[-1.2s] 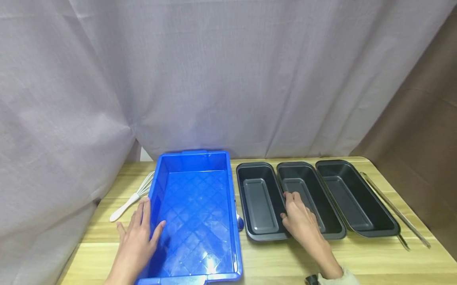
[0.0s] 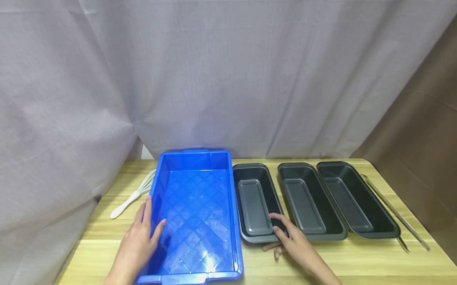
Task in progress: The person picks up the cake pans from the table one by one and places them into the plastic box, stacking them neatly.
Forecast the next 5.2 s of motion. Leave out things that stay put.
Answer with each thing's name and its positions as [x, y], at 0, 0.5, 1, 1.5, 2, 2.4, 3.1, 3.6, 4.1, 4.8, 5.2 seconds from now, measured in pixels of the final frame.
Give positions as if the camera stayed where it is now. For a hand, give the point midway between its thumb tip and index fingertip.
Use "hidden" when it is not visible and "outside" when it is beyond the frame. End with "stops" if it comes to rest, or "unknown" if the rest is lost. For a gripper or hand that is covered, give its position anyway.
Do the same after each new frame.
dark metal loaf pan: [257, 203] [259, 202] [263, 200] [265, 191] [243, 187] [214, 194] [194, 197] [190, 201] stops
right hand: [277, 220] [274, 220] [277, 218] [282, 207] [263, 202] [235, 204] [211, 206] [207, 212] [208, 215] [263, 213] [307, 226]

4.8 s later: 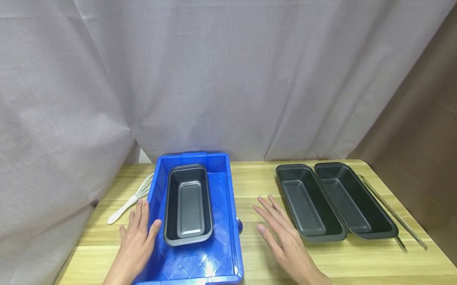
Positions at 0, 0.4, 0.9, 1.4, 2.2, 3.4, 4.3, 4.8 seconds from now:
dark metal loaf pan: [308, 202] [308, 202] [308, 203] [306, 203] [303, 205] [292, 206] [261, 192] [220, 192]
right hand: [263, 215] [306, 227] [341, 230] [332, 225] [326, 220] [311, 221] [279, 211] [238, 207]

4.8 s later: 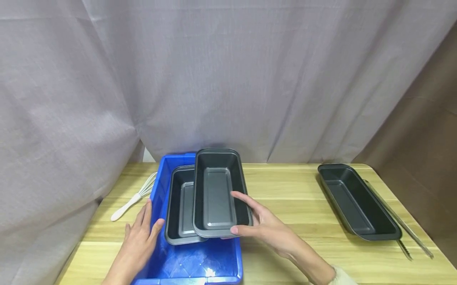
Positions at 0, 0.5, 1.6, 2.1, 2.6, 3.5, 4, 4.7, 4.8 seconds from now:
dark metal loaf pan: [221, 192] [196, 200] [188, 203] stops
right hand: [239, 208] [213, 212] [204, 214] [208, 213] [212, 208] [290, 215] [330, 206] [376, 202] [380, 208]

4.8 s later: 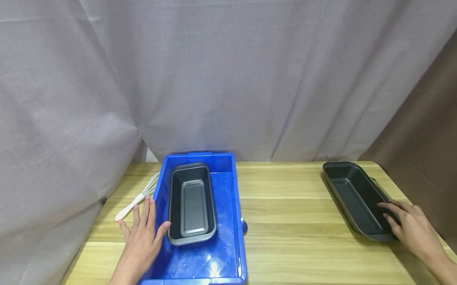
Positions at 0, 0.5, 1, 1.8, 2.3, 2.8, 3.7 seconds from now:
dark metal loaf pan: [360, 201] [355, 201] [348, 200] [346, 200] [341, 200] [320, 194] [264, 187]
right hand: [388, 208] [379, 212] [369, 215] [362, 218] [355, 218] [336, 214] [280, 208]

